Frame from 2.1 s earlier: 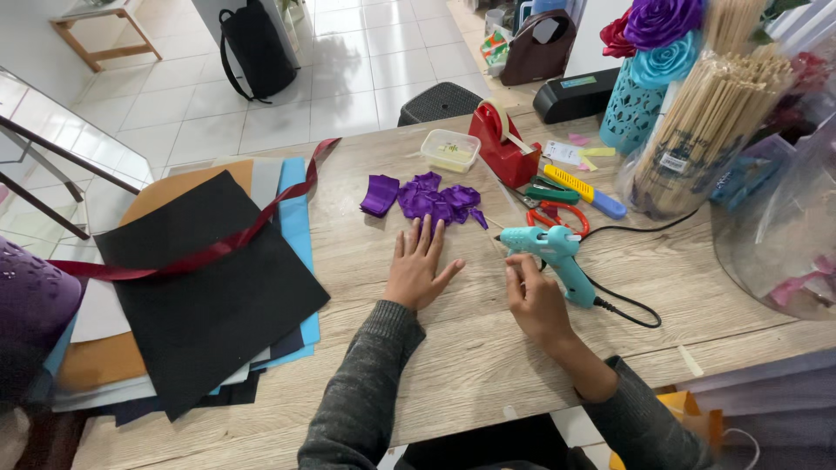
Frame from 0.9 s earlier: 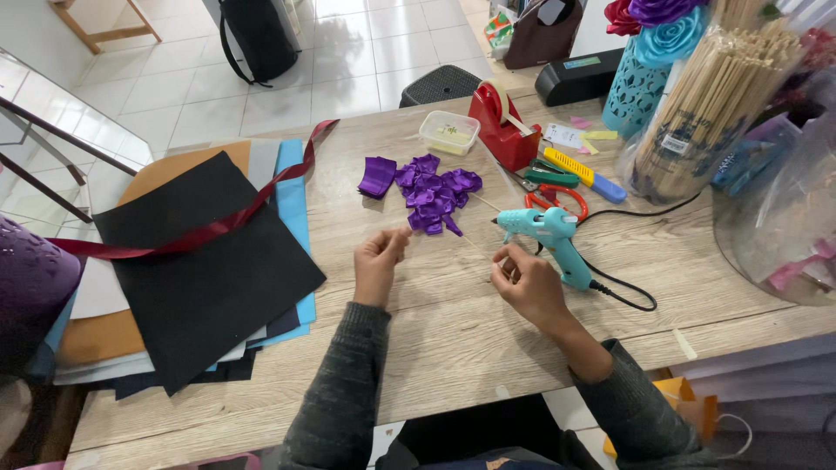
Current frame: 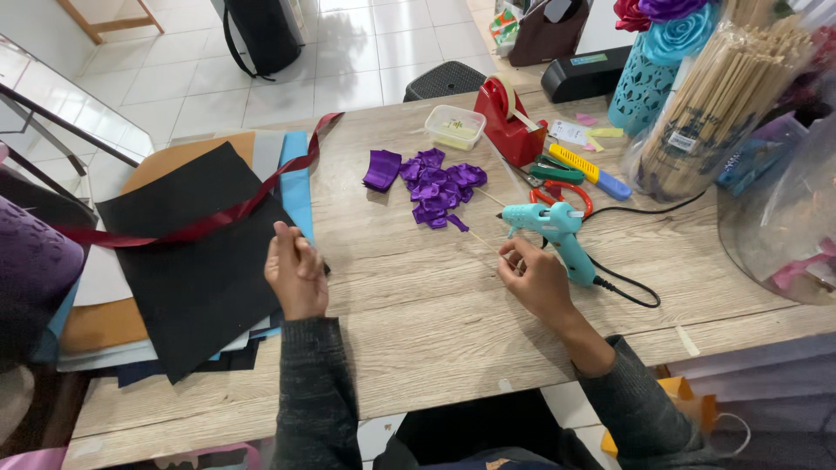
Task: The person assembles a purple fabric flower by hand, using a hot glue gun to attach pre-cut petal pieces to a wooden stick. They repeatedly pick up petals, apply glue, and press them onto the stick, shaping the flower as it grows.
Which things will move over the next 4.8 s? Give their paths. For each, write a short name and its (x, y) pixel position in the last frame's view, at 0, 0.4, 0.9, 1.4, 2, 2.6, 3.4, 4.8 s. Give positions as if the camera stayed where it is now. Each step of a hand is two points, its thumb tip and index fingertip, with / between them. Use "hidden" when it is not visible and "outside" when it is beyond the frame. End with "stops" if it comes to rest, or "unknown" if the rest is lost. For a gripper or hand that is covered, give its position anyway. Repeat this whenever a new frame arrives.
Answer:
wooden stick with purple bud: (495, 257) (496, 255) (487, 266) (487, 262) (487, 276) (487, 291) (494, 288) (509, 296)
left hand: (277, 223)/(298, 230) (447, 249)/(440, 256) (443, 243)/(416, 228) (448, 244)/(418, 227) (444, 248)/(419, 231) (438, 249)/(414, 232) (437, 238)/(409, 225) (423, 205)/(414, 184)
right hand: (501, 261)/(501, 257) (499, 259)/(498, 255) (491, 267)/(489, 263) (449, 246)/(447, 235) (487, 223)/(482, 235) (462, 278)/(466, 283) (471, 269)/(475, 274) (489, 269)/(494, 268)

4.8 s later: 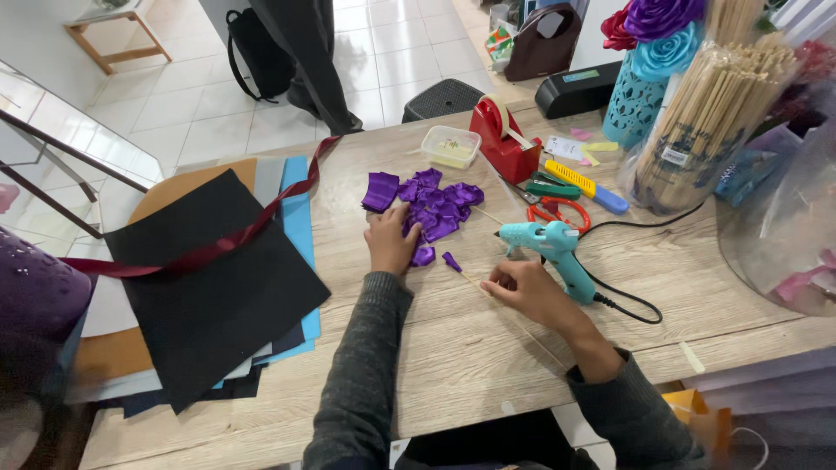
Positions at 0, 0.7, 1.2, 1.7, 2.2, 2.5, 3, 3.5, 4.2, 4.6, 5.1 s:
turquoise hot glue gun: (553, 244) (553, 244) (553, 244) (553, 244) (553, 244) (553, 244) (540, 255) (525, 278) (512, 285) (509, 285) (507, 279)
purple satin petal: hidden (436, 295) (445, 301) (462, 299) (470, 302) (459, 287) (459, 285) (452, 290) stops
small clump of purple satin petals: hidden (439, 242) (439, 237) (424, 241) (409, 230) stops
left hand: (419, 225)/(409, 204) (428, 294)/(438, 290) (437, 262)/(455, 245) (415, 258)/(434, 237) (451, 302)/(476, 289) (447, 297)/(457, 280) (444, 293)/(453, 284) (447, 302)/(450, 287) stops
right hand: (485, 288)/(490, 286) (486, 294)/(487, 286) (458, 311)/(450, 305) (474, 296)/(459, 293) (539, 269)/(545, 264) (540, 270)/(571, 237) (521, 279)/(522, 274) (513, 303)/(521, 302) (504, 308)/(527, 302) (500, 307)/(527, 301) (497, 299)/(528, 297)

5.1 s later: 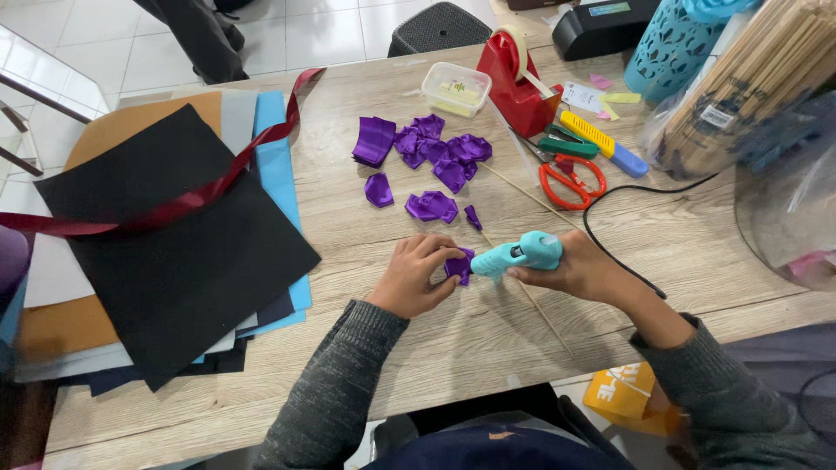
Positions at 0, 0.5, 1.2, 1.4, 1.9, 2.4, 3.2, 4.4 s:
turquoise hot glue gun: (528, 255) (530, 246) (599, 207) (593, 215) stops
wooden stick with purple bud: (522, 286) (522, 286) (522, 286) (522, 286) (522, 286) (518, 228) (470, 206) (517, 250)
purple satin petal: (458, 266) (459, 268) (462, 267) (461, 265) (461, 255) (451, 245) (431, 249) (453, 248)
left hand: (458, 278)/(461, 258) (458, 280)/(461, 259) (458, 283)/(460, 251) (456, 276)/(457, 240) (453, 270)/(455, 235) (452, 251)/(446, 242) (429, 241)/(426, 243) (446, 236)/(441, 243)
right hand: (514, 276)/(547, 274) (517, 266)/(549, 268) (567, 219)/(588, 228) (565, 231)/(598, 226) (577, 283)/(578, 280) (525, 238)/(529, 234) (475, 207)/(474, 209) (527, 257)/(524, 256)

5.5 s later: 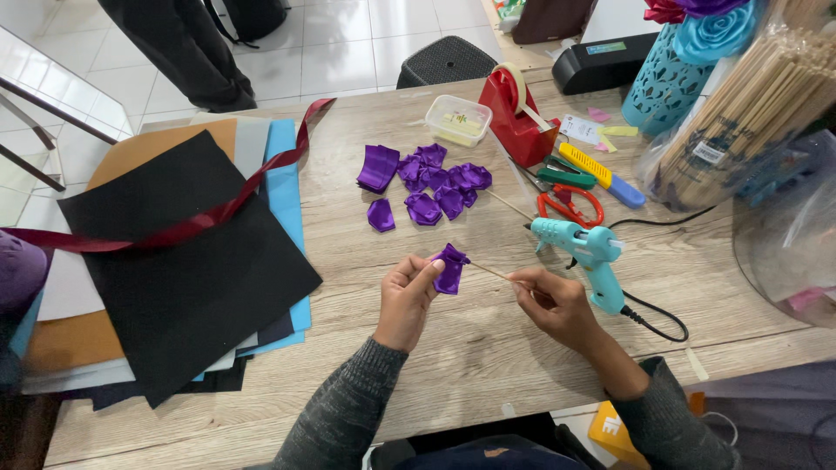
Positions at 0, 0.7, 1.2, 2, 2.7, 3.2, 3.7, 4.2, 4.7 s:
left hand: (439, 265)/(436, 270) (442, 276)/(429, 251) (446, 274)/(432, 252) (452, 274)/(434, 246) (450, 275)/(430, 238) (452, 278)/(432, 238) (452, 281)/(430, 237) (453, 286)/(429, 239) (452, 288)/(432, 245)
right hand: (517, 286)/(509, 279) (517, 288)/(508, 280) (514, 291)/(506, 280) (513, 295)/(505, 284) (510, 297)/(502, 287) (510, 295)/(502, 288) (508, 296)/(500, 290) stops

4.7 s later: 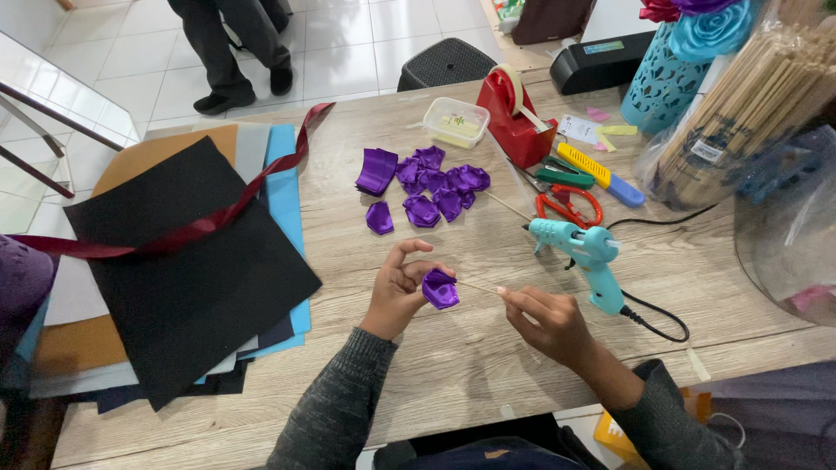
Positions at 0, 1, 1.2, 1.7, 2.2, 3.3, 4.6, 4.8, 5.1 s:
purple satin petal: (440, 291) (441, 293) (445, 302) (445, 309) (446, 308) (443, 287) (449, 273) (448, 276) (442, 279)
left hand: (448, 290)/(429, 247) (450, 293)/(430, 248) (455, 300)/(434, 253) (454, 303)/(436, 261) (455, 304)/(436, 261) (436, 276)/(433, 248) (441, 273)/(447, 251) (446, 273)/(447, 256) (451, 274)/(442, 262)
right hand: (509, 300)/(499, 296) (509, 299)/(499, 299) (509, 301)/(499, 301) (511, 304)/(503, 302) (510, 302)/(501, 302) (506, 295)/(494, 275) (493, 289)/(465, 270) (491, 290)/(462, 274) (487, 290)/(456, 279)

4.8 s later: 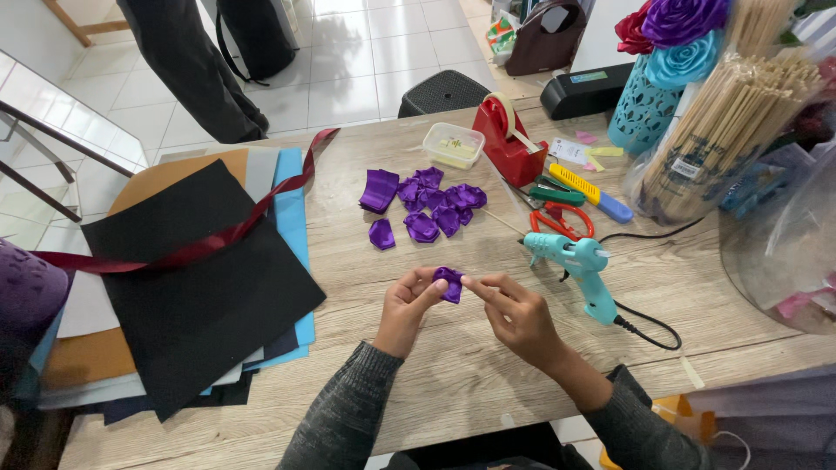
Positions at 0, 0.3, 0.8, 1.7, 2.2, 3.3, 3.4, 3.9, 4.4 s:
wooden stick with purple bud: (503, 304) (502, 305) (492, 302) (503, 299) (508, 299) (522, 305) stops
right hand: (489, 296)/(460, 280) (484, 296)/(455, 285) (463, 293)/(454, 279) (467, 281)/(464, 278) (465, 284)/(464, 281) (467, 280)/(463, 284) (468, 282)/(461, 283) stops

